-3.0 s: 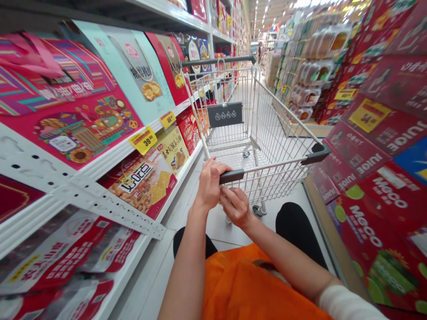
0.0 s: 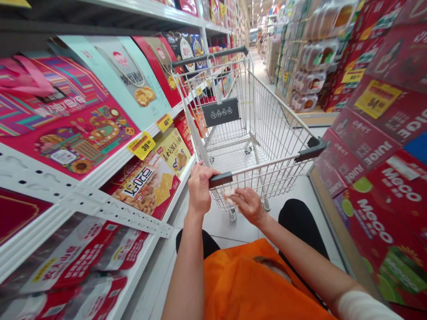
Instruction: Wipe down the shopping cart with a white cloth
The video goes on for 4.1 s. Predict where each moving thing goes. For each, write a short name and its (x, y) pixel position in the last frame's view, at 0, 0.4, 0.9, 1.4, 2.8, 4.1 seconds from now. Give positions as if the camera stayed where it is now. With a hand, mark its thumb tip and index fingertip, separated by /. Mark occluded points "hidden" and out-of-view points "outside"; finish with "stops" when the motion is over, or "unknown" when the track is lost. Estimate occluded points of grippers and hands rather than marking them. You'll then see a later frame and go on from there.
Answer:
small white cloth: (230, 197) (236, 196) (247, 183) (257, 180) (275, 174) (288, 169)
metal wire shopping cart: (246, 128) (249, 127) (256, 123) (258, 122) (263, 121) (263, 121)
left hand: (203, 176)/(224, 179) (208, 171)/(222, 178) (246, 169)/(242, 173) (255, 170)/(249, 169) (252, 169)/(246, 167) (245, 166)/(237, 165)
right hand: (234, 196)/(230, 195) (241, 195)/(237, 194) (251, 189)/(246, 188) (263, 186)/(256, 183) (279, 180)/(275, 178) (290, 174)/(287, 170)

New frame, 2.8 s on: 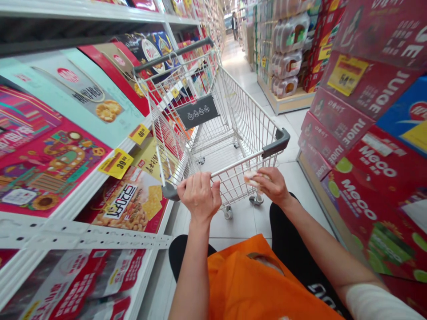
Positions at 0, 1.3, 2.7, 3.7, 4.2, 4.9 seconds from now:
small white cloth: (250, 178) (262, 171) (274, 171) (268, 177) (246, 188) (233, 193)
metal wire shopping cart: (222, 129) (224, 128) (222, 127) (215, 130) (204, 136) (206, 136)
left hand: (217, 183)/(214, 179) (210, 180)/(205, 179) (207, 178)/(204, 179) (204, 178)/(203, 182) (200, 183)/(198, 188) (203, 181)/(201, 185)
right hand: (255, 183)/(250, 182) (265, 175)/(261, 172) (276, 165)/(275, 164) (274, 167)/(270, 170) (239, 190)/(240, 181) (234, 193)/(238, 189)

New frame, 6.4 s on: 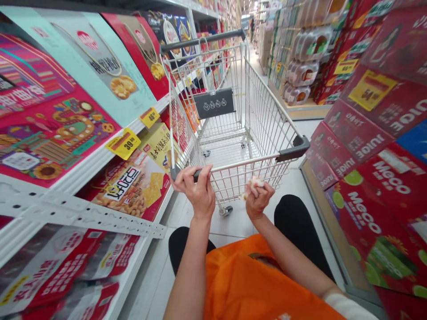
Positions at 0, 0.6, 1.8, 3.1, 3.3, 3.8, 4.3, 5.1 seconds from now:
small white cloth: (255, 185) (254, 182) (206, 195) (216, 194) (216, 192) (248, 183) (212, 194) (239, 189)
left hand: (207, 173)/(211, 166) (191, 182)/(184, 170) (188, 182)/(185, 173) (201, 182)/(200, 169) (201, 182)/(200, 170) (199, 185)/(201, 169) (187, 198)/(201, 170) (191, 195)/(202, 170)
right hand: (251, 188)/(252, 189) (255, 188)/(254, 189) (207, 203)/(200, 205) (217, 201)/(212, 202) (214, 201)/(209, 202) (245, 189)/(242, 186) (212, 203)/(206, 197) (239, 196)/(234, 189)

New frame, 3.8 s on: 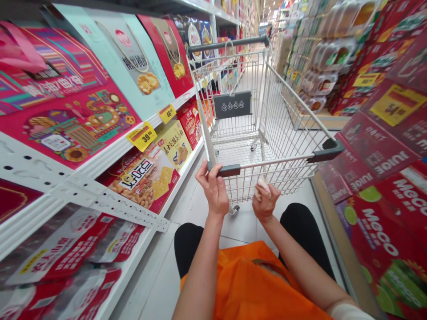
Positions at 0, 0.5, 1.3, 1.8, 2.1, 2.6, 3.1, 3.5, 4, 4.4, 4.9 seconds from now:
small white cloth: (262, 185) (224, 192) (253, 190) (258, 194) (234, 201) (253, 199) (229, 197) (229, 195) (232, 197) (232, 195) (236, 191)
metal wire shopping cart: (256, 124) (257, 126) (256, 125) (259, 124) (261, 122) (261, 122) (263, 121) (262, 121) (261, 128) (258, 135) (259, 134)
left hand: (219, 180)/(222, 165) (209, 190)/(222, 166) (212, 188)/(222, 166) (214, 187)/(223, 166) (214, 186)/(223, 165) (216, 186)/(223, 165) (214, 186)/(222, 165) (215, 185)/(223, 165) (219, 185)/(226, 165) (229, 177)/(226, 162) (231, 171)/(226, 158)
right hand: (259, 191)/(256, 187) (223, 200)/(219, 194) (251, 197)/(248, 189) (259, 195)/(259, 189) (236, 204)/(231, 197) (256, 196)/(254, 191) (226, 207)/(220, 206) (226, 205)/(220, 203) (228, 204)/(222, 202) (226, 201)/(223, 201) (225, 194)/(224, 197)

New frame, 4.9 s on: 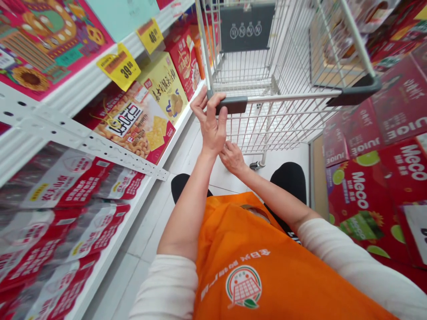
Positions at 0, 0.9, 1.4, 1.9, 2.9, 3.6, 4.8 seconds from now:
small white cloth: (230, 145) (239, 137) (239, 141) (244, 148) (259, 139) (274, 139) (281, 144)
metal wire shopping cart: (272, 56) (276, 51) (278, 50) (279, 54) (284, 50) (288, 45) (292, 38)
left hand: (227, 112)/(222, 97) (224, 108)/(221, 97) (224, 110)/(220, 96) (223, 110)/(220, 94) (222, 108)/(218, 93) (222, 107)/(218, 93) (220, 106)/(215, 94)
right hand: (219, 147)/(217, 150) (233, 149)/(229, 148) (235, 149)/(234, 151) (244, 148)/(242, 154) (260, 144)/(256, 148) (274, 144)/(269, 150) (285, 147)/(278, 151)

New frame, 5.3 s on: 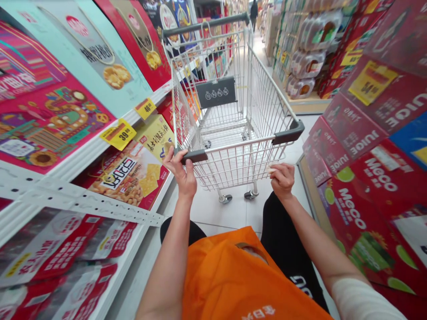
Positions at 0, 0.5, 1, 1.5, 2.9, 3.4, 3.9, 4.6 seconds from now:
small white cloth: (272, 169) (273, 167) (274, 169) (269, 178) (262, 180) (257, 180) stops
left hand: (189, 162)/(186, 152) (188, 162)/(186, 152) (189, 162)/(186, 152) (189, 162)/(186, 152) (192, 164)/(190, 154) (193, 164)/(192, 154) (197, 165)/(195, 155) (200, 165)/(199, 155)
right hand: (274, 176)/(269, 182) (277, 172)/(272, 178) (278, 172)/(272, 178) (274, 177)/(269, 180) (271, 179)/(269, 177) (265, 181)/(263, 178) (264, 182)/(261, 179) (259, 183)/(256, 180)

